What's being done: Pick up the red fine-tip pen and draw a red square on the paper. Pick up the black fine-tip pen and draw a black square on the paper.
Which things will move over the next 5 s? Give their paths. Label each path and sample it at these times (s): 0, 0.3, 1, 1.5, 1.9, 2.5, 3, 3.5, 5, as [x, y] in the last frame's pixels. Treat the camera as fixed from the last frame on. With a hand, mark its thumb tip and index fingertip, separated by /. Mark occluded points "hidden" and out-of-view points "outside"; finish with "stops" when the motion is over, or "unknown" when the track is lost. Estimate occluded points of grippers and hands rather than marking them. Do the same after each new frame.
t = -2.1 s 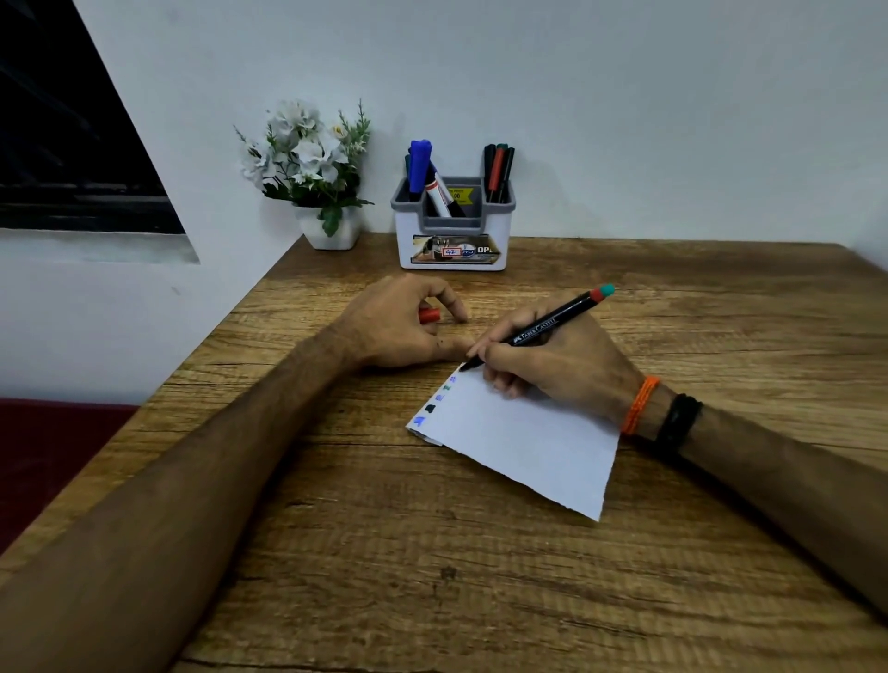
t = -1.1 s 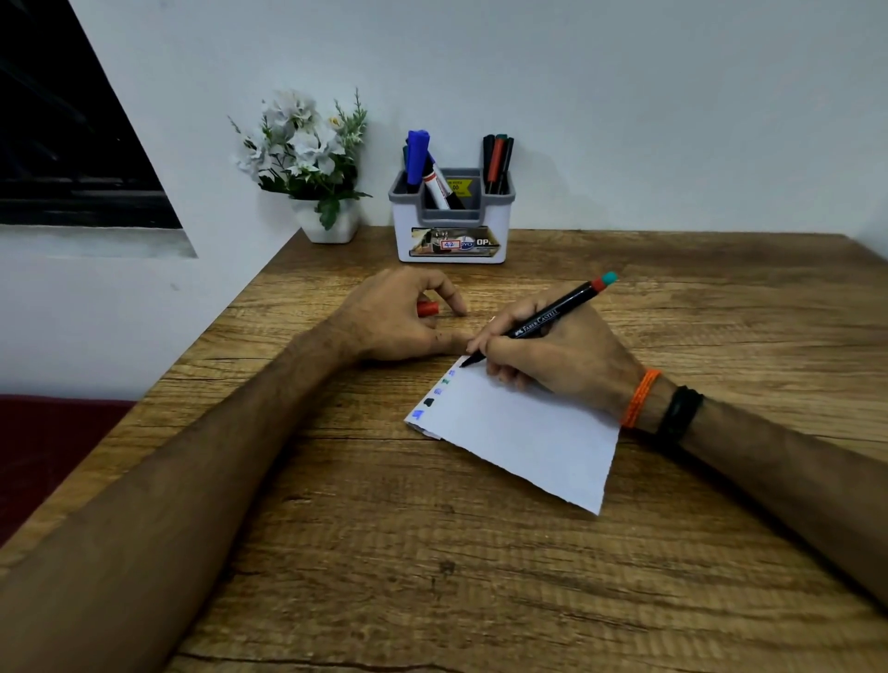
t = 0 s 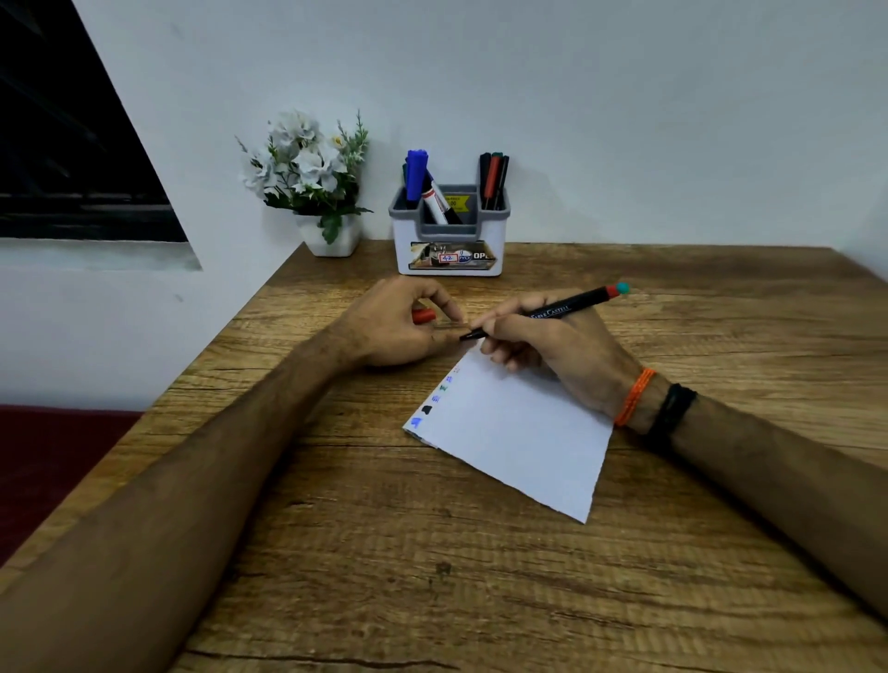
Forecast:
red fine-tip pen: [545, 312] [558, 283] [514, 279] [495, 286] [496, 278] [484, 272] [464, 156] [411, 125] [411, 184]
red pen cap: [423, 316] [430, 286] [449, 281] [449, 275] [452, 268] [485, 211] [470, 107] [415, 78] [411, 170]
left hand: [470, 336]/[461, 320] [442, 293]/[452, 276] [464, 291]/[478, 274] [453, 257]/[460, 284] [458, 255]/[467, 272] [490, 248]/[449, 196] [443, 302]/[416, 286] [438, 300]/[412, 280] [456, 302]/[438, 282]
right hand: [487, 321]/[475, 328] [519, 272]/[483, 283] [521, 273]/[499, 275] [506, 284]/[500, 299] [505, 277]/[500, 292] [471, 299]/[474, 158] [454, 196]/[467, 48] [412, 154]/[413, 32] [492, 180]/[503, 150]

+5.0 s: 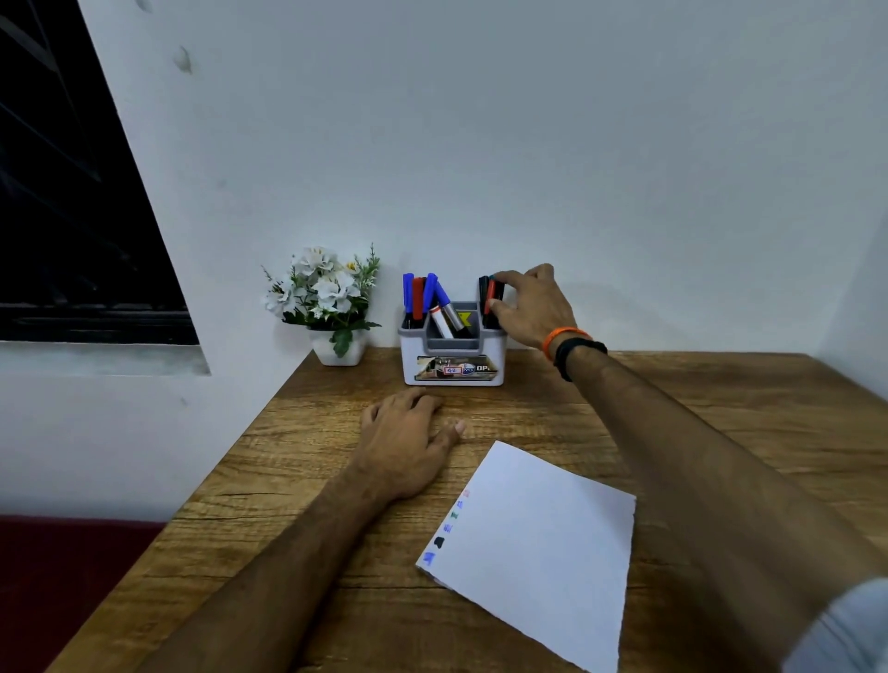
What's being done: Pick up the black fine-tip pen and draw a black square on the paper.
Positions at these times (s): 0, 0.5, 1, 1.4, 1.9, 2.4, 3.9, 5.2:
black fine-tip pen: [498, 303] [501, 301] [507, 310] [513, 323] [497, 423] [512, 396] [554, 431] [542, 447]
black pen cap: hidden hidden [511, 293] [522, 263] [452, 381] [462, 412] [431, 431] [434, 437]
left hand: [462, 418]/[442, 395] [462, 418]/[442, 395] [462, 418]/[443, 396] [462, 398]/[447, 380] [464, 370]/[459, 378] [494, 415]/[495, 426] [478, 447]/[470, 434] [488, 463]/[474, 439]
right hand: [491, 301]/[499, 274] [491, 300]/[509, 274] [491, 319]/[499, 307] [503, 294]/[502, 271] [483, 436]/[491, 404] [497, 394]/[500, 402] [497, 446]/[483, 450] [494, 467]/[484, 473]

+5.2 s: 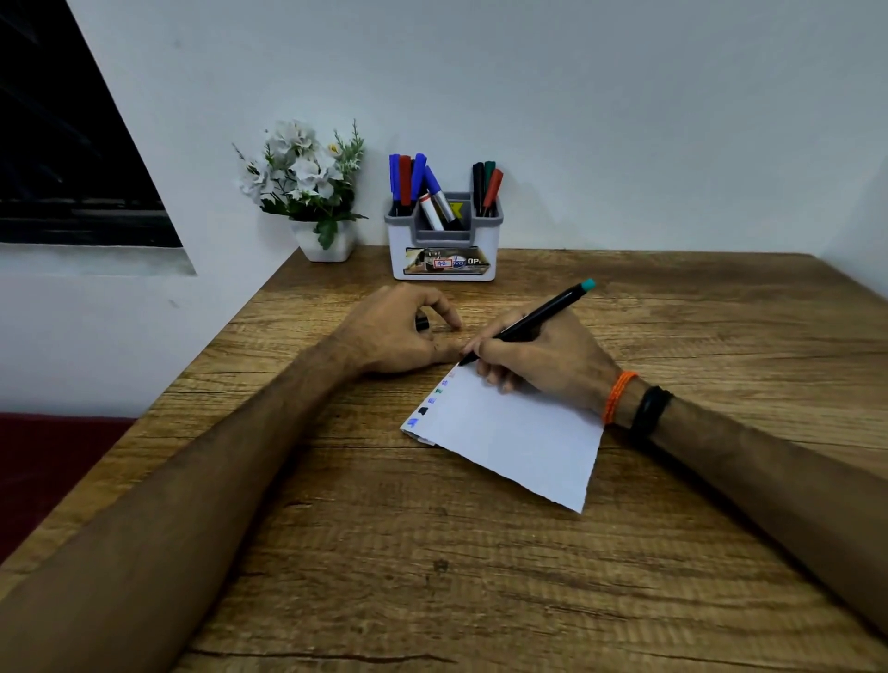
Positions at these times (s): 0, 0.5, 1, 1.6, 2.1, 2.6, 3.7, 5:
black fine-tip pen: [527, 323] [527, 324] [529, 324] [528, 323] [525, 326] [533, 318] [520, 285] [492, 298]
black pen cap: [420, 322] [421, 322] [421, 322] [421, 323] [421, 323] [421, 324] [444, 293] [451, 286]
left hand: [474, 346]/[461, 325] [474, 346]/[459, 326] [475, 347]/[460, 327] [473, 347]/[459, 327] [472, 345]/[460, 327] [473, 342]/[461, 326] [462, 300]/[471, 289] [454, 253]/[454, 297]
right hand: [480, 347]/[469, 352] [481, 348]/[470, 354] [480, 348]/[471, 354] [479, 347]/[470, 355] [478, 347]/[467, 350] [484, 336]/[470, 342] [514, 275]/[499, 279] [498, 293]/[502, 311]

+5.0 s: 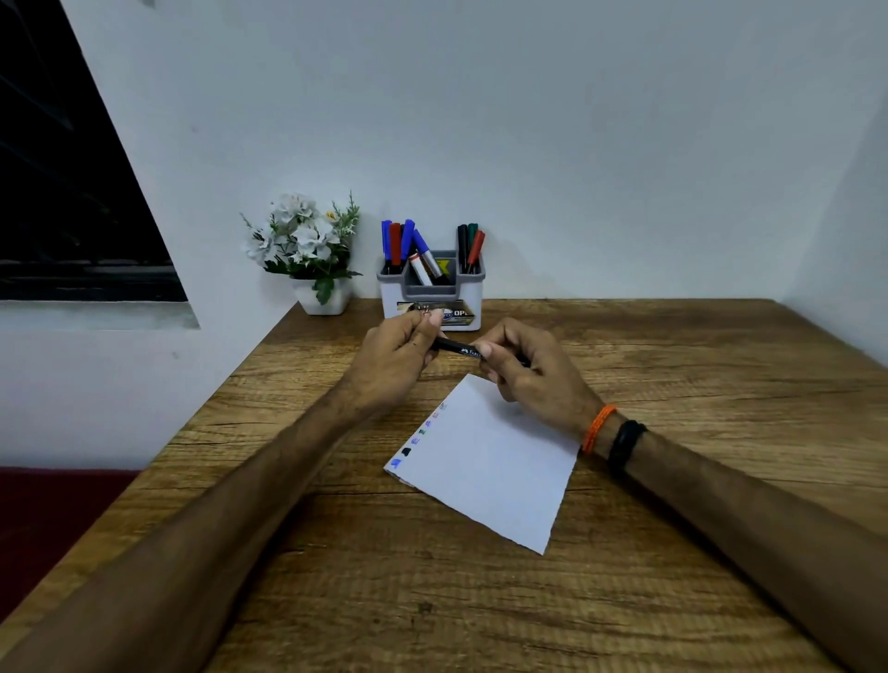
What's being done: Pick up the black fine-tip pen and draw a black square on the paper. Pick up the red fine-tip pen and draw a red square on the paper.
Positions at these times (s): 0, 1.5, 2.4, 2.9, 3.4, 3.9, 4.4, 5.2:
black fine-tip pen: [472, 351] [434, 250] [390, 251] [377, 252] stops
red fine-tip pen: [473, 257] [473, 257] [473, 257] [473, 257] [472, 253] [474, 244] [472, 313] [480, 310]
black pen cap: [436, 340] [437, 208] [390, 237] [375, 241] stops
red pen cap: [476, 247] [476, 247] [476, 247] [476, 247] [475, 244] [480, 225] [463, 258] [434, 314]
left hand: [438, 310]/[440, 349] [426, 356]/[408, 342] [424, 356]/[404, 340] [432, 354]/[419, 336] [442, 358]/[435, 339] [442, 359]/[433, 340] [433, 276]/[443, 283] [433, 313]/[437, 305]
right hand: [479, 345]/[482, 361] [433, 271]/[440, 173] [411, 244]/[389, 216] [487, 250]/[481, 243] [467, 250]/[480, 227] [458, 243]/[471, 230] [444, 289]/[470, 236] [483, 303]/[483, 306]

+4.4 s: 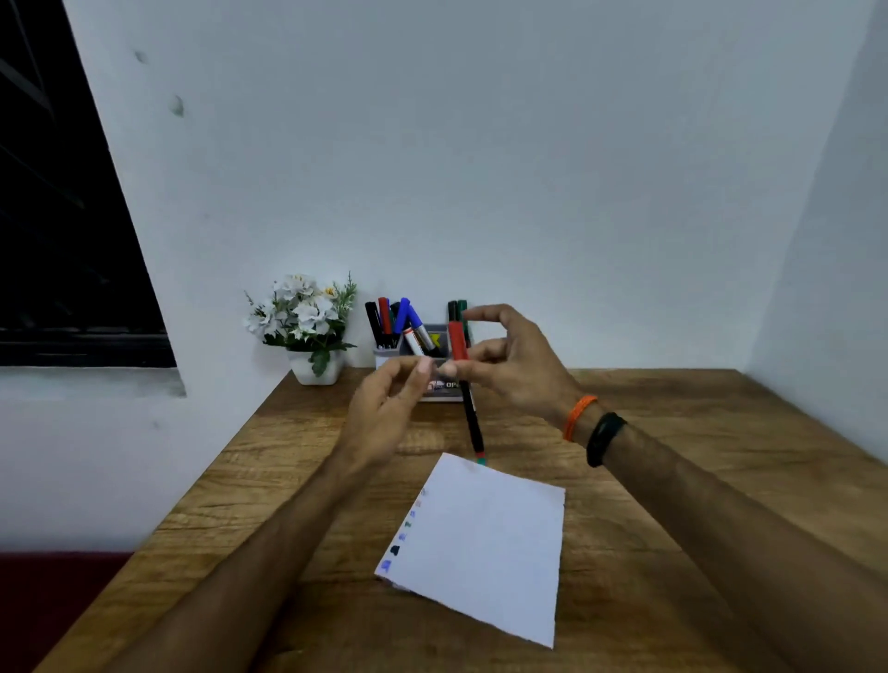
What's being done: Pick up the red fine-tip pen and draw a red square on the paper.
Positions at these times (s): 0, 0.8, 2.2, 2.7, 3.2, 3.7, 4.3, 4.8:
red fine-tip pen: [468, 393] [475, 390] [524, 396] [516, 445] [514, 456] stops
red pen cap: [458, 341] [432, 394] [401, 429] [417, 448] stops
left hand: [432, 360]/[440, 364] [431, 393]/[434, 385] [451, 440]/[445, 431] [456, 462]/[451, 456] [463, 472]/[453, 458] stops
right hand: [442, 371]/[464, 321] [478, 385]/[478, 387] [498, 386]/[485, 388] [469, 460]/[463, 467] [471, 474]/[463, 481] stops

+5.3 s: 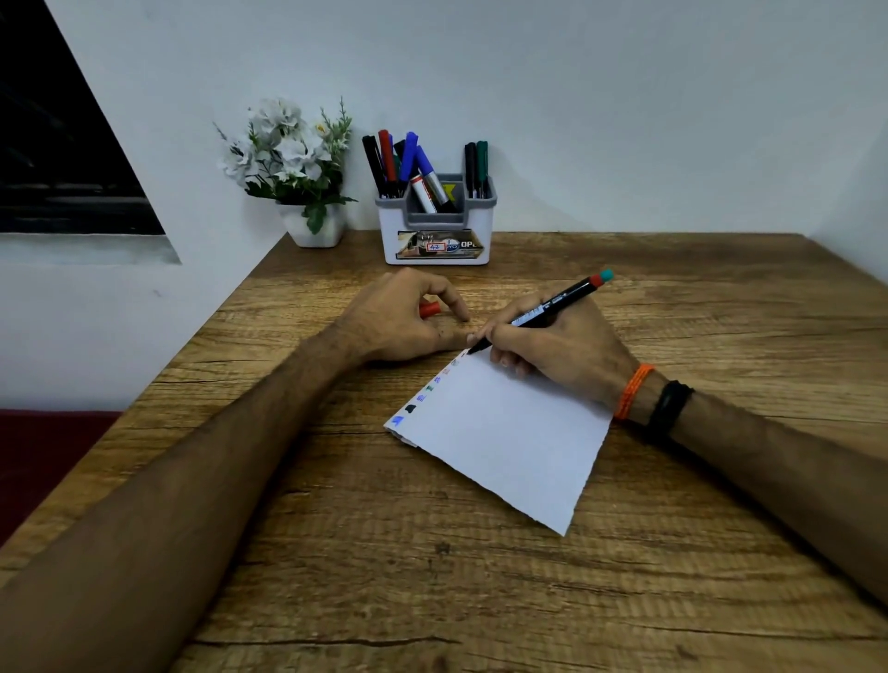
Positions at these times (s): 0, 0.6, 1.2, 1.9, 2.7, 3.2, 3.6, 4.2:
red fine-tip pen: [541, 312] [543, 311] [540, 312] [578, 270] [517, 280] [506, 283] [501, 286] [487, 262]
red pen cap: [430, 308] [430, 308] [430, 309] [442, 276] [456, 281] [445, 278] [442, 280] [476, 198]
left hand: [481, 333]/[468, 317] [481, 334]/[467, 317] [481, 333]/[467, 318] [454, 284]/[463, 272] [475, 287]/[481, 279] [466, 273]/[466, 282] [465, 273]/[465, 286] [487, 231]/[451, 190]
right hand: [491, 332]/[483, 339] [491, 334]/[483, 341] [489, 330]/[481, 338] [528, 256]/[520, 272] [525, 266]/[511, 272] [518, 287]/[503, 270] [513, 287]/[497, 273] [480, 302]/[510, 147]

